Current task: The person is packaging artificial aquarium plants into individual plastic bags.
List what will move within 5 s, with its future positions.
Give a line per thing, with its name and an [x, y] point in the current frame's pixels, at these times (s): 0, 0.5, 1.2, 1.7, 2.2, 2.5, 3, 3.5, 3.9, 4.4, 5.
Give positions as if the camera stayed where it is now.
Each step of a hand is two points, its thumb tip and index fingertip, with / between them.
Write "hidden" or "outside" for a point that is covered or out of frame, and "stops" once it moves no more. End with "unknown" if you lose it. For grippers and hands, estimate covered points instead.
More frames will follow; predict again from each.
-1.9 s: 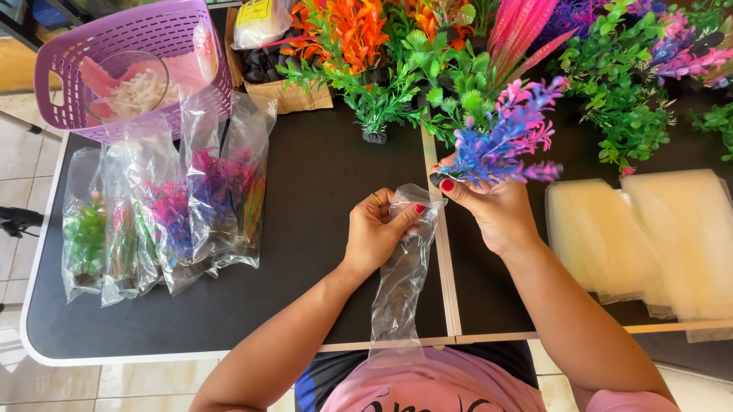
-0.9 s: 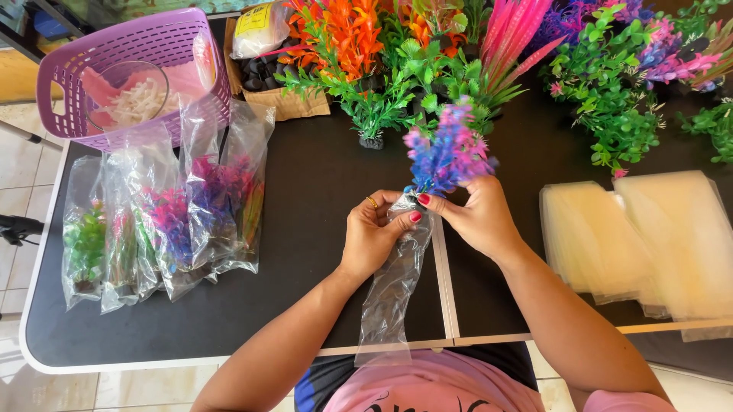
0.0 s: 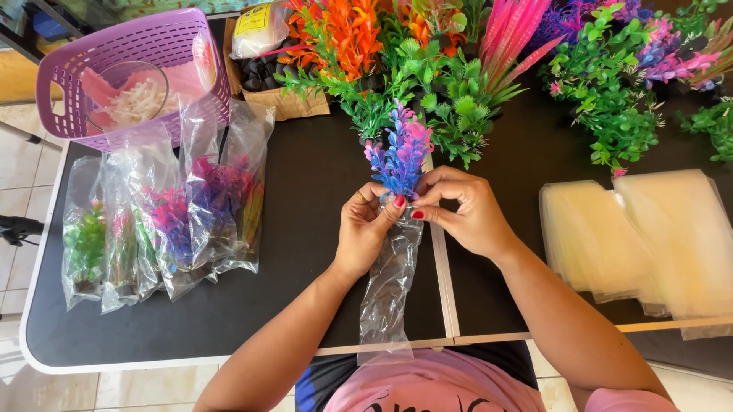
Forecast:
blue and pink artificial plant: [401, 160] [395, 171] [393, 169] [399, 181] [412, 183] [412, 193] [413, 193] [413, 204] [409, 204] [416, 209] [412, 222]
clear plastic bag: [389, 280] [410, 290] [395, 289] [387, 290] [436, 284] [433, 285] [397, 281] [395, 281] [395, 278] [417, 278] [401, 271]
left hand: [402, 197]/[394, 197] [402, 206]/[388, 214] [396, 205]/[377, 210] [385, 200]/[375, 211] [407, 213]/[399, 207] [406, 213]/[396, 210] [393, 202]/[388, 202] [393, 200]/[388, 200] [387, 198]/[384, 199] [398, 201]/[393, 200] [394, 201]/[392, 199]
right hand: [410, 213]/[415, 207] [417, 211]/[419, 209] [413, 210]/[415, 208] [412, 208]/[418, 213] [435, 190]/[441, 200] [428, 186]/[432, 203] [434, 190]/[439, 204] [432, 186]/[438, 205] [428, 181]/[428, 198] [439, 172]/[439, 194] [433, 181]/[424, 171]

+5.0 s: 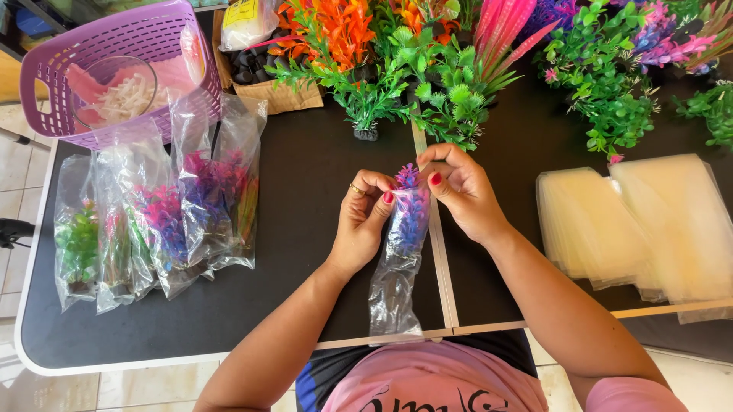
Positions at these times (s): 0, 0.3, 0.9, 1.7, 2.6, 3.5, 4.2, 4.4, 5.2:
blue and pink artificial plant: [408, 214] [404, 220] [421, 205] [443, 206] [444, 205] [455, 225] [439, 242] [439, 245] [453, 225]
clear plastic bag: [397, 263] [386, 264] [403, 238] [427, 240] [428, 233] [453, 227] [450, 235] [458, 231] [483, 192]
left hand: [389, 193]/[387, 191] [390, 192]/[385, 190] [415, 217]/[417, 188] [440, 263]/[444, 241] [432, 253]/[435, 247] [435, 273]/[445, 241] [433, 273]/[447, 245] [432, 274]/[444, 255] [433, 274]/[438, 265]
right hand: [428, 172]/[419, 162] [414, 187]/[406, 180] [438, 165]/[440, 169] [475, 139]/[476, 148] [478, 145]/[516, 78] [508, 181]/[532, 142] [484, 194]/[513, 136] [515, 180]/[595, 106] [569, 68]/[627, 23]

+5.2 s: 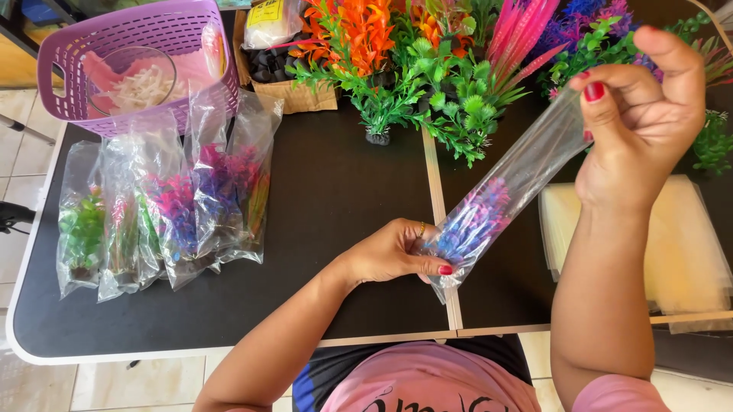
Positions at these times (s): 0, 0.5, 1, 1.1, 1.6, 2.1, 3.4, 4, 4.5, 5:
blue and pink artificial plant: [471, 223] [442, 192] [460, 204] [464, 210] [469, 221] [454, 218] [438, 210] [442, 218] [438, 204] [442, 193]
clear plastic bag: [502, 192] [462, 142] [484, 174] [490, 183] [496, 192] [484, 197] [476, 189] [477, 201] [480, 177] [476, 157]
left hand: [447, 270]/[451, 263] [446, 234]/[425, 224] [452, 252]/[436, 237] [455, 252]/[441, 238] [450, 266]/[442, 251] [433, 255]/[424, 243] [419, 246]/[412, 230] [417, 252]/[412, 232] [419, 241]/[413, 224] [434, 238]/[421, 220]
right hand: [588, 80]/[644, 43] [447, 205]/[436, 189] [497, 145]/[483, 146] [514, 141]/[503, 136] [564, 123]/[548, 126] [554, 127]/[563, 136] [617, 113]/[586, 110] [544, 145]/[548, 138] [594, 115]/[597, 104] [460, 162]/[454, 157]

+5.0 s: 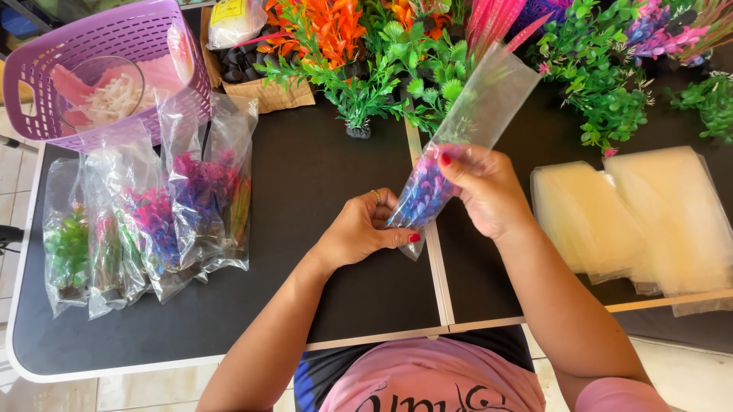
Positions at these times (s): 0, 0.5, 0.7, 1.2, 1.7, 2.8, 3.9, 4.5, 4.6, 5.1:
blue and pink artificial plant: [425, 189] [436, 213] [438, 213] [420, 183] [439, 220] [116, 237] [101, 253] stops
clear plastic bag: [458, 149] [465, 187] [468, 187] [444, 137] [464, 191] [78, 216] [94, 249] stops
left hand: [418, 237]/[405, 219] [418, 260]/[407, 241] [417, 260]/[408, 243] [419, 234]/[407, 216] [423, 271]/[415, 249] [123, 278]/[98, 262] [121, 236]/[60, 226] [448, 258]/[452, 228] [451, 258]/[455, 231] [439, 263]/[444, 239]
right hand: [440, 156]/[434, 150] [543, 110]/[513, 109] [551, 107]/[518, 106] [407, 189]/[402, 169] [526, 115]/[497, 113] [521, 132]/[516, 116] [476, 161]/[465, 149] [553, 206]/[562, 193] [556, 204]/[555, 202] [576, 196]/[569, 201]

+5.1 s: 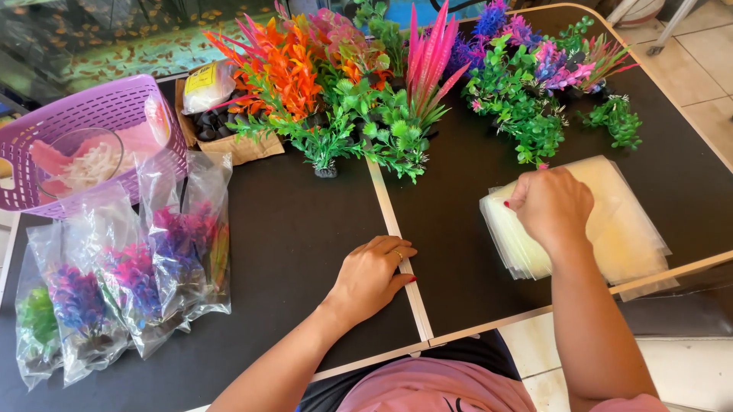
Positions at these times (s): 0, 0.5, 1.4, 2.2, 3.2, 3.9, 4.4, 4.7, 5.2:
clear plastic bag: [529, 206] [557, 151] [347, 209] [384, 261] [386, 242] [392, 225] [388, 200] [393, 202] [398, 192]
left hand: [410, 277]/[411, 254] [412, 272]/[412, 251] [324, 197]/[330, 189] [383, 225]/[377, 221] [374, 214]/[376, 229] [379, 221]/[374, 227] [386, 226]/[376, 236] [380, 231]/[380, 232] [370, 222]/[372, 240]
right hand: [521, 203]/[516, 208] [594, 146]/[563, 149] [378, 196]/[388, 197] [378, 194]/[390, 217] [372, 199]/[374, 205] [362, 208]/[365, 211] [362, 201]/[370, 203] [375, 198]/[377, 200] [367, 209]/[375, 197]

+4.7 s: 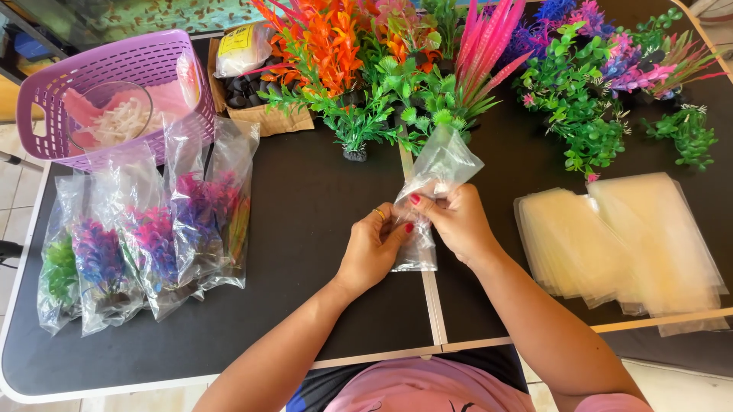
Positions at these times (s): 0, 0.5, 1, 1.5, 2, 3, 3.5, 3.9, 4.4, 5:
clear plastic bag: [426, 198] [433, 189] [426, 211] [419, 217] [400, 237] [416, 268] [411, 274] [414, 273] [413, 274] [411, 301]
small green artificial plant: hidden hidden hidden hidden hidden hidden hidden hidden [658, 107] [481, 182]
left hand: [408, 226]/[407, 227] [398, 215]/[398, 235] [415, 219]/[404, 207] [409, 220]/[406, 221] [401, 212]/[392, 216] [402, 209]/[396, 213] [407, 211]/[402, 215] [404, 215]/[400, 220] [403, 214]/[401, 217] [422, 241]/[420, 234]
right hand: [407, 192]/[409, 193] [398, 203]/[407, 190] [412, 191]/[414, 188] [410, 189]/[416, 198] [404, 197]/[401, 189] [407, 189]/[401, 194] [406, 204]/[409, 187] [580, 125]/[627, 94] [681, 105]/[666, 91] [481, 169]/[476, 158]

